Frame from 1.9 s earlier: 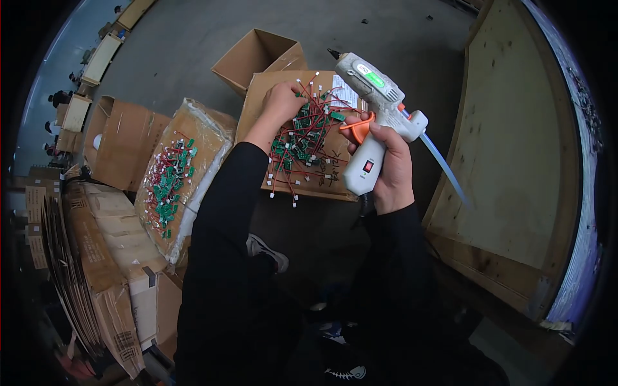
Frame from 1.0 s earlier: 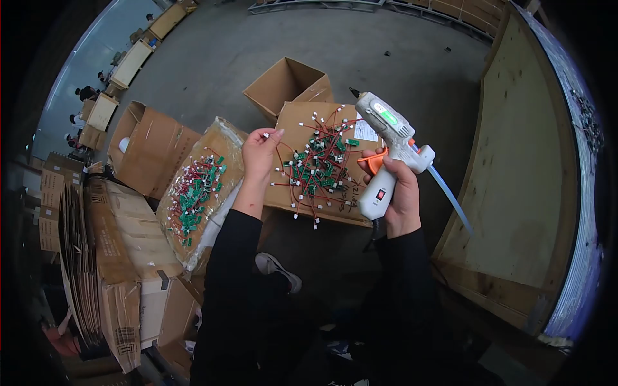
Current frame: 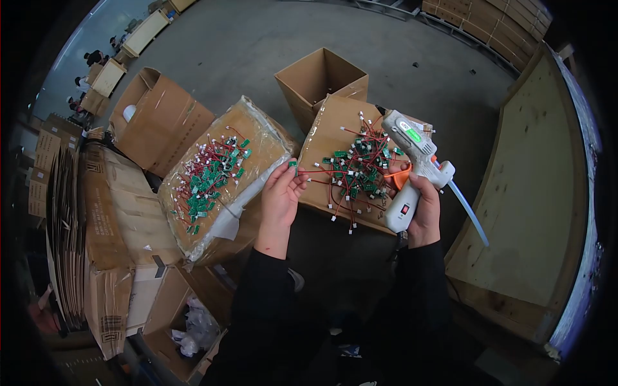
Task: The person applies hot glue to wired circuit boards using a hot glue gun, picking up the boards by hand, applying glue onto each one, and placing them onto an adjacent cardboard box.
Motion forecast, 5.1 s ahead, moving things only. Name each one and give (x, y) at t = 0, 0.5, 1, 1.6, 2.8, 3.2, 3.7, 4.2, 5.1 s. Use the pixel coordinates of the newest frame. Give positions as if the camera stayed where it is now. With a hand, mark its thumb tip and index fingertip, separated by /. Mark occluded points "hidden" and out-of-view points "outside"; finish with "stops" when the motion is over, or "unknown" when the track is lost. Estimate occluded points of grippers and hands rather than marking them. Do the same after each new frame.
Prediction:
white hot glue gun: (417, 162) (394, 165) (367, 172) (357, 183) (357, 187) (357, 189) (362, 186) (362, 187) (369, 175)
right hand: (413, 174)/(404, 161) (392, 183)/(383, 168) (363, 195)/(356, 177) (355, 211)/(349, 189) (355, 212)/(349, 197) (353, 212)/(349, 199) (358, 210)/(353, 198) (358, 212)/(352, 201) (366, 197)/(362, 187)

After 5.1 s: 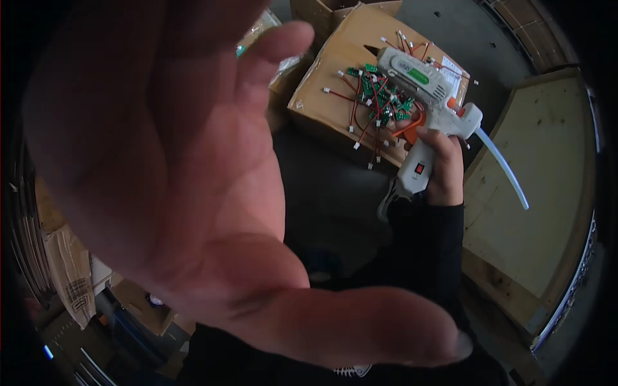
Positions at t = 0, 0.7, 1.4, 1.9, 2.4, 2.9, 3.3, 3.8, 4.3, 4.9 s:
white hot glue gun: (431, 104) (423, 116) (429, 118) (429, 111) (454, 107) (466, 117) (481, 116) (465, 107) (453, 101) (439, 104)
green circuit board with red wire: hidden hidden hidden hidden hidden (360, 72) (349, 58) (332, 71) (322, 74) (321, 77)
right hand: (423, 131)/(416, 116) (410, 129)/(403, 103) (418, 130)/(412, 114) (423, 134)/(417, 113) (445, 130)/(440, 105) (458, 142)/(452, 118) (472, 140)/(466, 115) (457, 133)/(450, 105) (447, 129)/(439, 101) (431, 133)/(425, 107)

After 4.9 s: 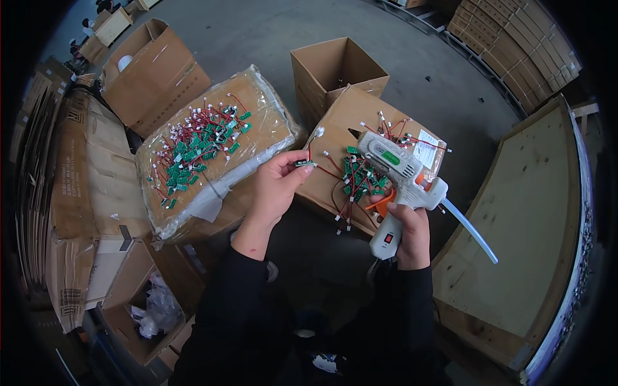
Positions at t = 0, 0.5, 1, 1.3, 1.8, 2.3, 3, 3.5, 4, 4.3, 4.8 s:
white hot glue gun: (402, 181) (385, 191) (381, 196) (382, 196) (380, 197) (380, 197) (379, 198) (389, 192) (408, 180) (414, 181) (423, 185)
green circuit board with red wire: (305, 164) (298, 159) (299, 160) (300, 160) (301, 162) (300, 162) (293, 154) (288, 148) (301, 145) stops
right hand: (393, 207)/(392, 185) (379, 220)/(373, 191) (374, 225)/(369, 199) (374, 225)/(369, 200) (371, 223)/(364, 204) (372, 223)/(366, 199) (372, 224)/(368, 201) (376, 215)/(374, 197) (398, 205)/(394, 186) (405, 205)/(401, 184) (414, 210)/(409, 186)

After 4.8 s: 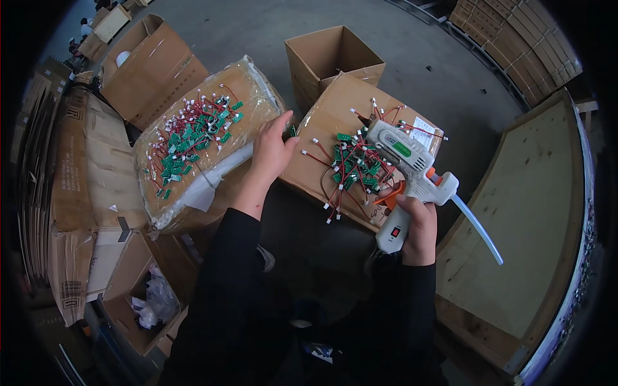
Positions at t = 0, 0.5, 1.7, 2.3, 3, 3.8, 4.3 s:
white hot glue gun: (413, 172) (419, 173) (437, 180) (422, 174) (389, 166) (363, 164) (366, 166)
green circuit board with red wire: (291, 132) (224, 116) hidden hidden hidden hidden hidden
green circuit board with red wire: hidden hidden (348, 145) (305, 125) (284, 136) (263, 136) (269, 134)
left hand: (295, 138)/(291, 113) (232, 118)/(214, 97) (337, 144)/(349, 132) (311, 131)/(312, 123) (283, 139)/(283, 135) (268, 138)/(272, 132) (272, 138)/(275, 132)
right hand: (403, 198)/(400, 174) (409, 200)/(405, 173) (426, 205)/(424, 179) (411, 198)/(410, 173) (378, 194)/(379, 166) (355, 193)/(354, 165) (359, 193)/(354, 167)

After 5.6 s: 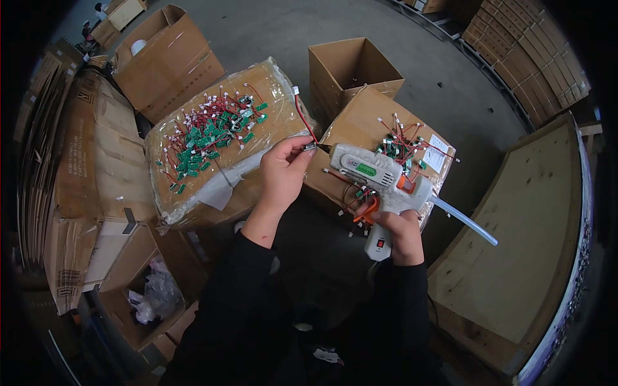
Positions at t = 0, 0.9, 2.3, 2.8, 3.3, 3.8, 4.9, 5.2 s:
white hot glue gun: (387, 188) (387, 189) (412, 180) (433, 188) (433, 187) (420, 185) (413, 190) (406, 189)
green circuit board with red wire: (310, 147) hidden (293, 135) stops
green circuit board with red wire: hidden hidden hidden (349, 168) (342, 158) (312, 147) (347, 173) (356, 186)
right hand: (380, 216)/(372, 195) (381, 217)/(371, 193) (403, 205)/(401, 185) (425, 212)/(421, 189) (425, 211)/(420, 189) (412, 210)/(408, 191) (404, 211)/(402, 190) (396, 210)/(398, 192)

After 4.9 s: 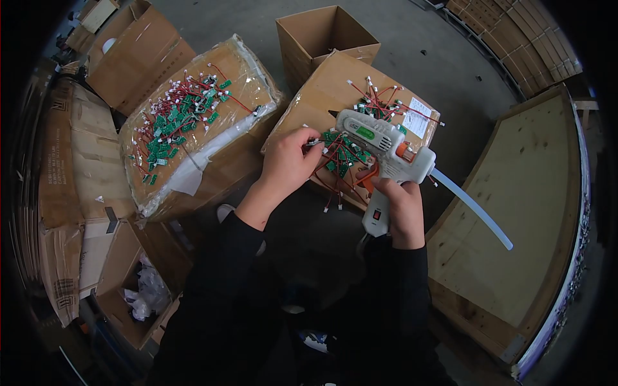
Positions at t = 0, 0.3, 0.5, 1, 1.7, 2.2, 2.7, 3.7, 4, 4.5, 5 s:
white hot glue gun: (388, 156) (380, 156) (375, 156) (359, 155) (394, 153) (424, 159) (424, 158) (418, 156) (415, 154) (408, 150) (394, 146)
green circuit board with red wire: (313, 143) (326, 157) (327, 158) (313, 157) hidden hidden hidden hidden hidden hidden hidden
green circuit board with red wire: hidden hidden hidden hidden hidden (330, 137) (319, 132) (302, 128) (289, 124) (284, 124) (277, 120)
left hand: (321, 145)/(318, 138) (330, 163)/(325, 154) (329, 164)/(326, 151) (314, 164)/(307, 161) (307, 133)/(303, 121) (330, 143)/(326, 131) (321, 137)/(319, 131) (304, 132)/(303, 126) (284, 117)/(284, 115) (290, 127)/(293, 114) (281, 119)/(285, 116)
right hand: (378, 180)/(376, 157) (371, 180)/(372, 160) (367, 181)/(371, 160) (350, 180)/(351, 160) (383, 174)/(382, 158) (413, 178)/(411, 165) (414, 179)/(411, 161) (409, 178)/(407, 156) (407, 175)/(405, 153) (398, 171)/(398, 149) (384, 169)/(381, 152)

